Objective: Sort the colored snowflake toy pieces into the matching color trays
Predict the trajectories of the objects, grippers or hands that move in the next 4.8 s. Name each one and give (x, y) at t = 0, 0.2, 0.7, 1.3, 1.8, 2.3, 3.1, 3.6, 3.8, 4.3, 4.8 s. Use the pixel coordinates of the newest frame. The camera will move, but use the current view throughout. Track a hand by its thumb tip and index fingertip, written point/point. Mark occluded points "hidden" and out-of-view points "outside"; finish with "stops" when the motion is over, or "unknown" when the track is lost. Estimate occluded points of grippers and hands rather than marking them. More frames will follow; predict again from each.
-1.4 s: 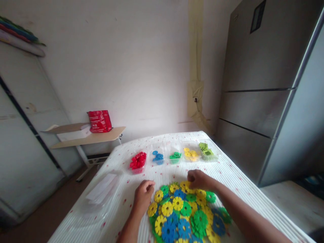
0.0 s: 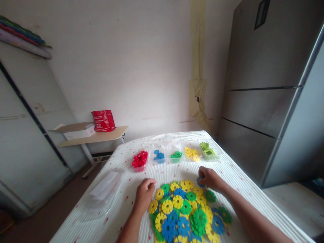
blue snowflake piece: (200, 182) (190, 183) (181, 191) (175, 187) (157, 153) (161, 156) (161, 156) (161, 156) hidden hidden hidden
yellow snowflake piece: (186, 186) (186, 186) (186, 186) (186, 186) (186, 186) (186, 186) (192, 175) (196, 155) hidden hidden hidden
green snowflake piece: (210, 196) (210, 196) (210, 196) (210, 196) (210, 196) (210, 196) (210, 196) (210, 196) (210, 196) (211, 193) (228, 208)
left hand: (154, 184)/(156, 184) (154, 184)/(156, 183) (154, 184)/(156, 183) (171, 191)/(172, 192) (156, 153)/(156, 151) (151, 188)/(154, 187) stops
right hand: (203, 182)/(200, 179) (193, 184)/(187, 177) (184, 196)/(179, 192) (180, 193)/(177, 187) (193, 181)/(190, 181) (193, 183)/(183, 176) (196, 175)/(195, 174) (200, 170)/(197, 170) (212, 191)/(204, 188) (216, 196)/(211, 190) (236, 220)/(226, 211)

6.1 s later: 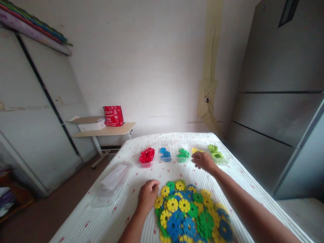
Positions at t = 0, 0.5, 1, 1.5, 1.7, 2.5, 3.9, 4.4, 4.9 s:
lime green gear piece: hidden hidden hidden hidden hidden (194, 171) (217, 153) hidden hidden
bunch of green snowflake pieces: hidden hidden hidden hidden hidden (191, 182) (191, 182) (190, 177) (194, 193)
pile of mixed snowflake pieces: (189, 213) (187, 217) (184, 198) (186, 204) stops
left hand: (157, 186)/(160, 185) outside/(176, 202) (177, 219)/(182, 194) (156, 184)/(155, 175) (150, 184)/(150, 178) (153, 187)/(153, 181) (160, 193)/(162, 189) stops
right hand: (191, 159)/(190, 157) outside/(207, 210) (198, 206)/(194, 192) (184, 177)/(177, 169) (181, 178)/(173, 171) (199, 168)/(194, 167) (199, 179)/(192, 177) (195, 177)/(188, 175) (201, 199)/(191, 192)

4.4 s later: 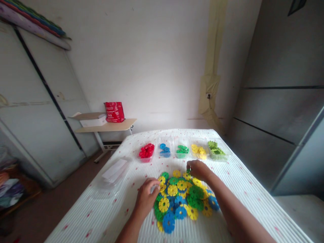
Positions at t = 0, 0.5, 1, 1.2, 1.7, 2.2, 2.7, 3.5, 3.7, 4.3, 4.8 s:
bunch of green snowflake pieces: (189, 172) (192, 188) (192, 187) (194, 176) (195, 167) (182, 148) (182, 148) (182, 148) hidden hidden hidden
yellow snowflake piece: hidden hidden hidden hidden hidden (182, 185) (182, 185) (181, 186) (176, 188) (174, 188) (184, 175)
left hand: (158, 186)/(160, 185) (157, 186)/(160, 185) (157, 186)/(160, 185) (157, 186)/(160, 185) (157, 186)/(160, 185) (157, 186)/(160, 185) (170, 194)/(169, 186) (167, 188)/(171, 184) stops
right hand: (194, 172)/(187, 171) (198, 194)/(190, 186) (199, 192)/(191, 186) (197, 179)/(193, 176) (198, 169)/(196, 168) (190, 147)/(188, 143) (184, 183)/(181, 177) (185, 187)/(177, 182) (182, 190)/(173, 188) (179, 190)/(174, 192) (185, 175)/(186, 177)

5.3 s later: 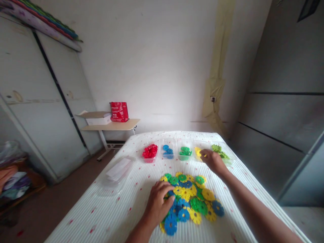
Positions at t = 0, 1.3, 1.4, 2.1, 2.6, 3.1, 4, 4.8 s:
lime green gear piece: hidden hidden hidden hidden hidden hidden (195, 186) (217, 159)
left hand: (173, 197)/(175, 190) (168, 193)/(172, 187) (168, 193)/(172, 187) (169, 193)/(172, 187) (169, 193)/(172, 187) (169, 194)/(172, 187) (164, 192)/(173, 185) (166, 192)/(172, 185)
right hand: (203, 157)/(198, 156) (217, 179)/(209, 173) (212, 183)/(203, 174) (200, 184)/(198, 180) (203, 187)/(198, 180) (201, 186)/(197, 180) (199, 188)/(195, 185) (222, 158)/(220, 157)

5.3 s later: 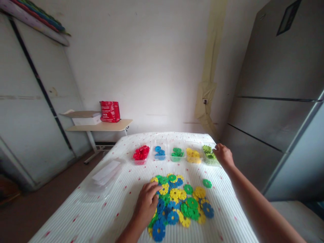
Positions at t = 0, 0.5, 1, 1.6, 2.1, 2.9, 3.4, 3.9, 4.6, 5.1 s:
left hand: (157, 194)/(163, 187) (170, 214)/(171, 193) (152, 199)/(160, 197) (154, 196)/(158, 189) (149, 197)/(157, 192) (162, 202)/(161, 208) (149, 198)/(154, 184) (134, 202)/(147, 189) (144, 198)/(149, 183) (148, 188)/(153, 177)
right hand: (215, 150)/(214, 150) (179, 202)/(172, 190) (191, 195)/(189, 196) (177, 202)/(170, 190) (198, 194)/(191, 193) (204, 185)/(198, 184) (163, 238)/(154, 210) (182, 204)/(179, 203) (169, 225)/(162, 198) (190, 208)/(182, 189)

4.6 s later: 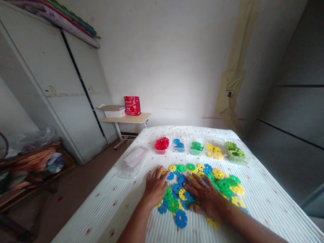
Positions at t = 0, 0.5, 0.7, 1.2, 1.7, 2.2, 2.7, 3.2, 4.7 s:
left hand: (166, 183)/(170, 171) (171, 174)/(174, 165) (167, 175)/(170, 166) (186, 210)/(186, 184) (170, 208)/(173, 194) (172, 214)/(173, 201) (171, 209)/(174, 193) (178, 202)/(179, 189) (171, 182)/(173, 183)
right hand: (191, 210)/(183, 185) (212, 199)/(204, 181) (221, 192)/(214, 175) (211, 197)/(206, 178) (198, 212)/(189, 187) (207, 205)/(197, 190) (205, 219)/(191, 194) (225, 167)/(220, 166) (222, 204)/(211, 195)

